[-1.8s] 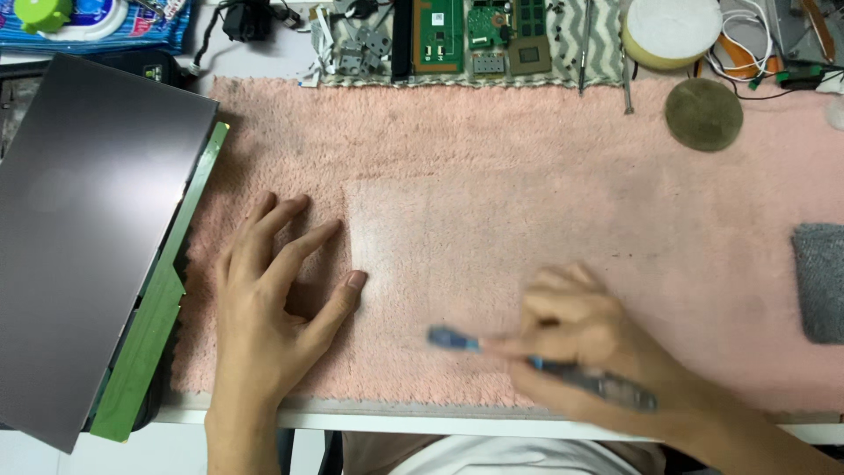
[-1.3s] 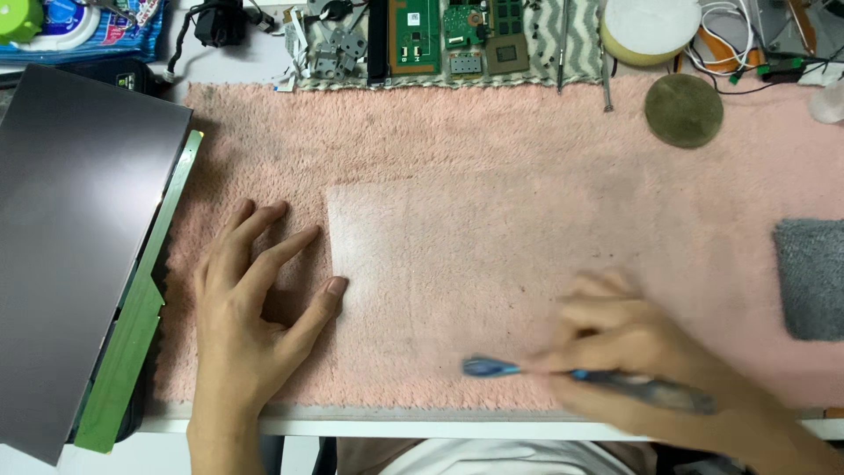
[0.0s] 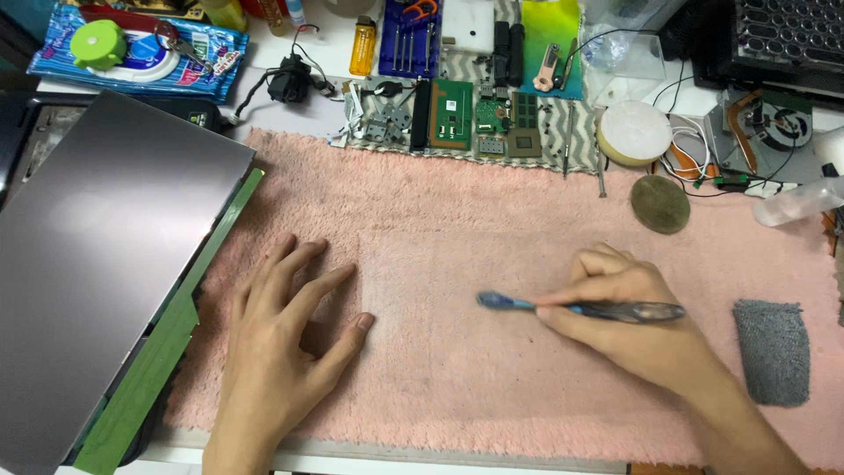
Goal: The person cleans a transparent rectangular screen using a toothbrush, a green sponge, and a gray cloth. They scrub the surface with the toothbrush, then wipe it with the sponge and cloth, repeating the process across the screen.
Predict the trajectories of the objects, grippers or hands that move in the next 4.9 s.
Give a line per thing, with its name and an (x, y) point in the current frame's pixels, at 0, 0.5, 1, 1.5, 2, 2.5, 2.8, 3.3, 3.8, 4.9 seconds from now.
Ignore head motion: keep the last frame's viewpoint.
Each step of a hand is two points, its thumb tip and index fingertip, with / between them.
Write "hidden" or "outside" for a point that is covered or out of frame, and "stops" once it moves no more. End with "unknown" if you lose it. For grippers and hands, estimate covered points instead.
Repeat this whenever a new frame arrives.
blue and gray toothbrush: (580, 309) (552, 305) (546, 310) (592, 292) (581, 283) (547, 328) (575, 333) (552, 373) (594, 402) (635, 458)
right hand: (540, 314)/(528, 300) (515, 314)/(504, 301) (510, 316)/(501, 294) (561, 291)/(557, 267) (553, 279)/(550, 257) (524, 325)/(513, 305) (554, 326)/(545, 309) (529, 371)/(518, 350) (563, 407)/(558, 374) (595, 451)/(581, 428)

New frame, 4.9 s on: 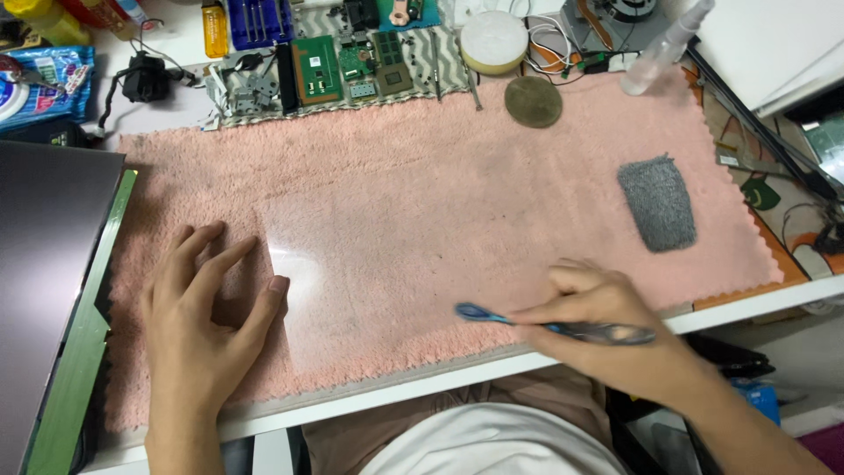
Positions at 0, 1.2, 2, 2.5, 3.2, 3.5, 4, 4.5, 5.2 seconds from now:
blue and gray toothbrush: (554, 327) (562, 261) (531, 243) (546, 201) (513, 208) (504, 199) (552, 197) (558, 210) (590, 231)
right hand: (522, 333)/(504, 317) (539, 282)/(529, 270) (512, 261)/(497, 251) (521, 217)/(513, 204) (495, 224)/(484, 207) (483, 205)/(473, 188) (528, 209)/(520, 192) (540, 216)/(529, 200) (560, 240)/(548, 216)

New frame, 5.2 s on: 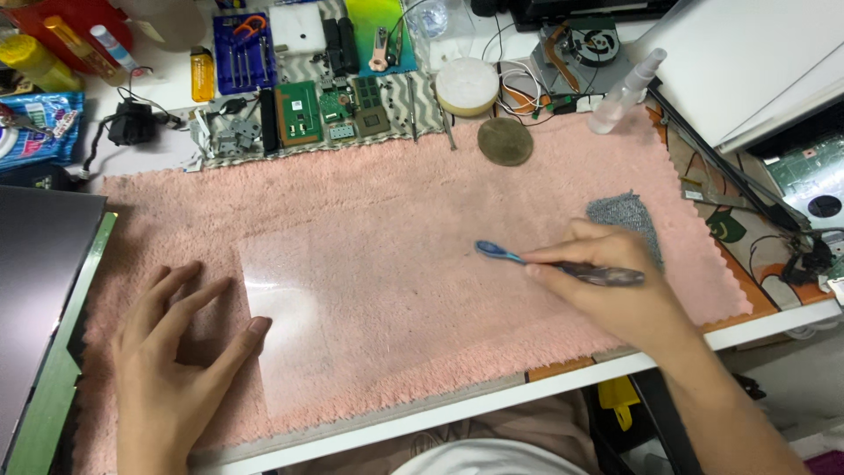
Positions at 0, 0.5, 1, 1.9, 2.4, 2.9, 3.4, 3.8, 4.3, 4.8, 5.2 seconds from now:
blue and gray toothbrush: (559, 265) (547, 305) (586, 320) (611, 307) (606, 328) (627, 303) (615, 276) (600, 264) (556, 259) (544, 252) (452, 242)
left hand: (259, 330)/(228, 284) (258, 332)/(227, 287) (258, 332)/(227, 286) (255, 330)/(223, 284) (253, 331)/(219, 285) (254, 330)/(222, 283) (256, 333)/(221, 289) (260, 334)/(223, 289) (267, 341)/(237, 291) (284, 366)/(252, 299) (287, 360)/(243, 291)
right hand: (531, 274)/(519, 250) (523, 316)/(505, 297) (558, 338)/(540, 324) (576, 319)/(564, 294) (573, 334)/(556, 318) (596, 317)/(581, 295) (581, 283)/(571, 259) (563, 275)/(561, 251) (531, 262)/(528, 249) (520, 257)/(508, 244) (435, 246)/(421, 227)

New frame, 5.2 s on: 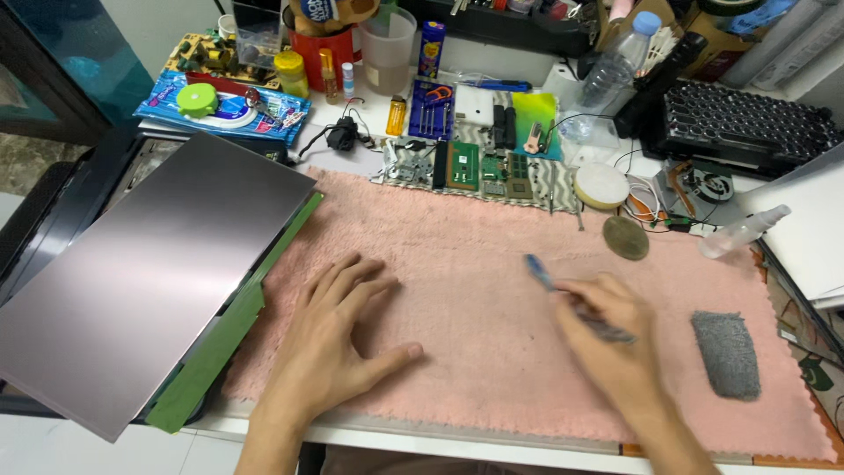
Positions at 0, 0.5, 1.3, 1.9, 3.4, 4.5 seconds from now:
blue and gray toothbrush: (575, 302) (521, 319) (447, 358) (651, 317) (508, 402) (692, 419)
left hand: (422, 353)/(399, 284) (412, 344)/(398, 289) (410, 356)/(404, 286) (411, 358)/(404, 293) (413, 339)/(405, 292) (410, 338)/(400, 296)
right hand: (557, 301)/(549, 281) (509, 322)/(489, 296) (432, 356)/(419, 330) (638, 312)/(631, 290) (489, 392)/(471, 365) (665, 396)/(662, 370)

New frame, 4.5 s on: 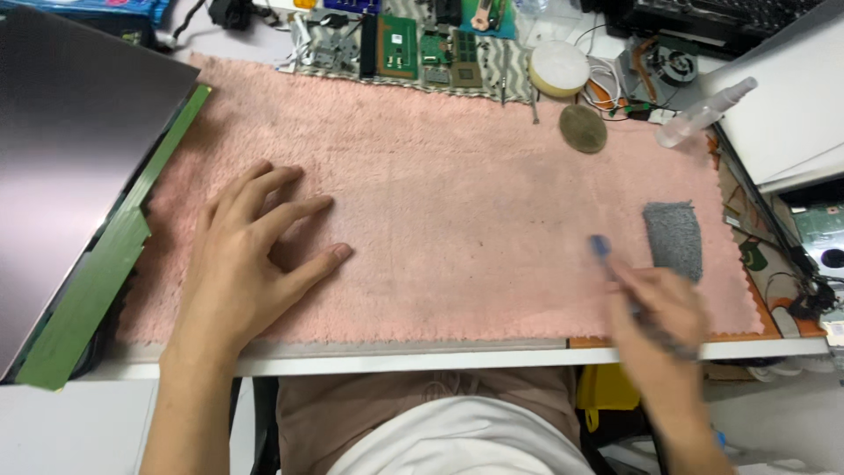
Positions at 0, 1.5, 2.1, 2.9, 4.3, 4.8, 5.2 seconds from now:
blue and gray toothbrush: (637, 306) (415, 371) (696, 276) (661, 184) hidden hidden hidden
round green sponge: (582, 128) (582, 128) (582, 128) (582, 128) (344, 163) (341, 167) (344, 178)
left hand: (344, 253)/(329, 208) (348, 244)/(324, 193) (335, 247)/(314, 190) (315, 239)/(296, 190) (339, 237)/(314, 200) (338, 235)/(301, 160) (340, 240)/(294, 153)
right hand: (613, 288)/(612, 263) (395, 345)/(365, 322) (678, 250)/(677, 211) (670, 175)/(642, 142) (341, 211)/(355, 180) (333, 203)/(314, 174) (338, 219)/(314, 178)

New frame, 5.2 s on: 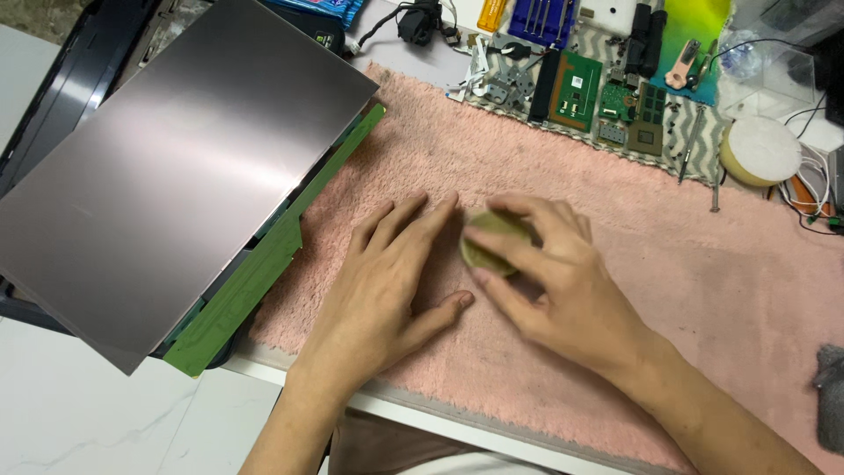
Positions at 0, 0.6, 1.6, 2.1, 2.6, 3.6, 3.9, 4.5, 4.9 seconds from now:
round green sponge: (497, 243) (513, 233) (770, 285) (537, 271) (546, 279) (473, 306) (547, 326) (764, 370) (471, 371)
left hand: (472, 301)/(453, 204) (472, 302)/(471, 280) (458, 306)/(460, 284) (465, 305)/(466, 187) (455, 303)/(473, 217) (457, 373)/(485, 239) (449, 377)/(479, 235) (456, 383)/(476, 239) (475, 297)/(481, 235)
right hand: (475, 278)/(465, 232) (495, 265)/(475, 236) (732, 309)/(727, 280) (508, 302)/(495, 257) (524, 313)/(495, 277) (449, 337)/(432, 295) (516, 352)/(497, 326) (726, 383)/(720, 336) (447, 390)/(434, 368)

